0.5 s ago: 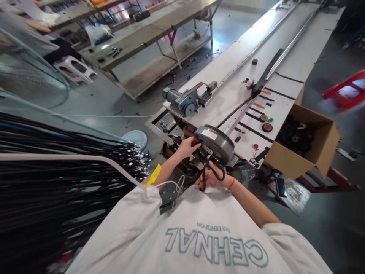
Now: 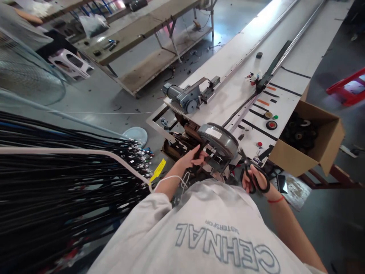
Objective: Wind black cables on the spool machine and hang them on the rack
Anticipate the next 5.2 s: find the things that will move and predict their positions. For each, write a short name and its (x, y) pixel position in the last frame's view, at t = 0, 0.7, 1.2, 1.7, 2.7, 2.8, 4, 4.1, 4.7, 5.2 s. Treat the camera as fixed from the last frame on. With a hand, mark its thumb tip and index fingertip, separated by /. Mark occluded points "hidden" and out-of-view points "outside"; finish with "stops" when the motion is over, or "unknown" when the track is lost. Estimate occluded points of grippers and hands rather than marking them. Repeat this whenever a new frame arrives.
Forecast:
black-handled scissors: (253, 172) (244, 143) stops
black cable harness with connectors: (203, 151) (210, 151) (201, 162) (203, 162) (203, 154) (203, 154) (204, 163) (204, 163) (200, 166) (205, 156)
left hand: (203, 148)/(206, 156) (213, 152)/(212, 154) (205, 166)/(202, 168) (205, 169)/(203, 175) (201, 150)/(200, 156) (202, 150)/(200, 156) (208, 170)/(202, 173) (207, 175)/(202, 178) (201, 174)/(199, 176) (207, 162)/(206, 164)
right hand: (249, 165)/(248, 182) (271, 126)/(272, 122) (269, 124)/(274, 119) (268, 124)/(274, 119) (206, 155)/(206, 151) (206, 154)/(206, 152) (206, 155)/(207, 155) (250, 143)/(252, 144) (261, 142)/(270, 148) (261, 142)/(269, 148)

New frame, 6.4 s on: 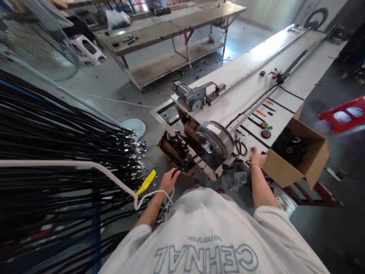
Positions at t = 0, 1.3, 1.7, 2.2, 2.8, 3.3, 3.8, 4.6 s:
black cable harness with connectors: (188, 166) (204, 151) (201, 159) (195, 161) (202, 154) (193, 164) (192, 161) (201, 155)
left hand: (180, 171)/(179, 174) (202, 149)/(202, 157) (204, 171)/(199, 174) (191, 168)/(191, 171) (204, 156)/(201, 160) (189, 169)/(188, 173) (188, 165)/(186, 171) (201, 159)/(199, 161)

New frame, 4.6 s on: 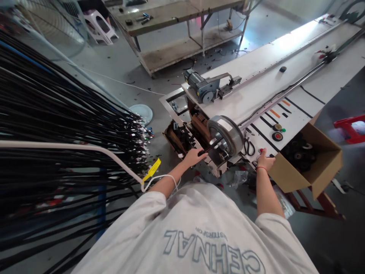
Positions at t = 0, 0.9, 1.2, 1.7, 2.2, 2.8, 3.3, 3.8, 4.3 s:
black-handled scissors: (249, 145) (249, 145) (249, 145) (249, 145) (249, 145) (249, 145) (245, 158) (221, 173) (251, 149)
black cable harness with connectors: (206, 150) (205, 148) (208, 146) (205, 152) (205, 147) (210, 149) (204, 133) (204, 133) (201, 143)
left hand: (206, 154)/(203, 156) (206, 151)/(206, 154) (209, 146)/(207, 154) (210, 146)/(208, 153) (210, 145)/(209, 148) (220, 142)/(214, 148) (210, 133)/(205, 133) (207, 133)/(203, 134) (204, 142)/(193, 147)
right hand: (264, 149)/(269, 157) (263, 150)/(270, 157) (263, 149)/(270, 157) (259, 134)/(267, 131) (222, 112)/(220, 121) (232, 120)/(228, 130) (236, 164)/(238, 162) (220, 158)/(216, 170) (220, 145)/(217, 153)

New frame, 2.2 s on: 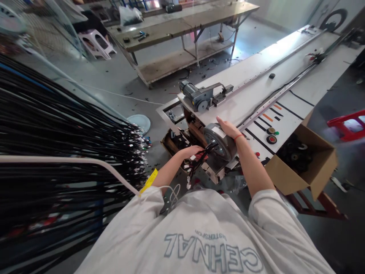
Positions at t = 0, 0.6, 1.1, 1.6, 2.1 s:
black-handled scissors: (245, 151) (245, 151) (241, 163) (218, 180) (245, 154)
black cable harness with connectors: (202, 155) (206, 156) (200, 141) (201, 141) (198, 151)
left hand: (207, 152)/(206, 156) (216, 149)/(211, 155) (206, 141)/(201, 141) (203, 140)/(200, 142) (200, 150)/(190, 156)
right hand: (216, 120)/(215, 128) (226, 127)/(223, 137) (233, 170)/(235, 168) (216, 165)/(214, 177) (216, 152)/(213, 160)

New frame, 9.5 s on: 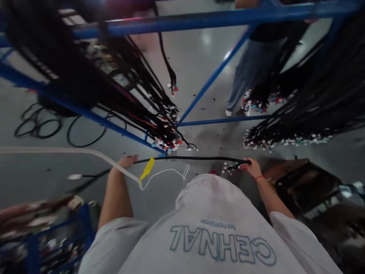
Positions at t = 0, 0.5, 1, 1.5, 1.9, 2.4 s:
black cable harness with white and teal connectors: (185, 158) (264, 193) outside outside outside outside
right hand: (243, 161)/(242, 163) (260, 206)/(258, 205) outside unknown

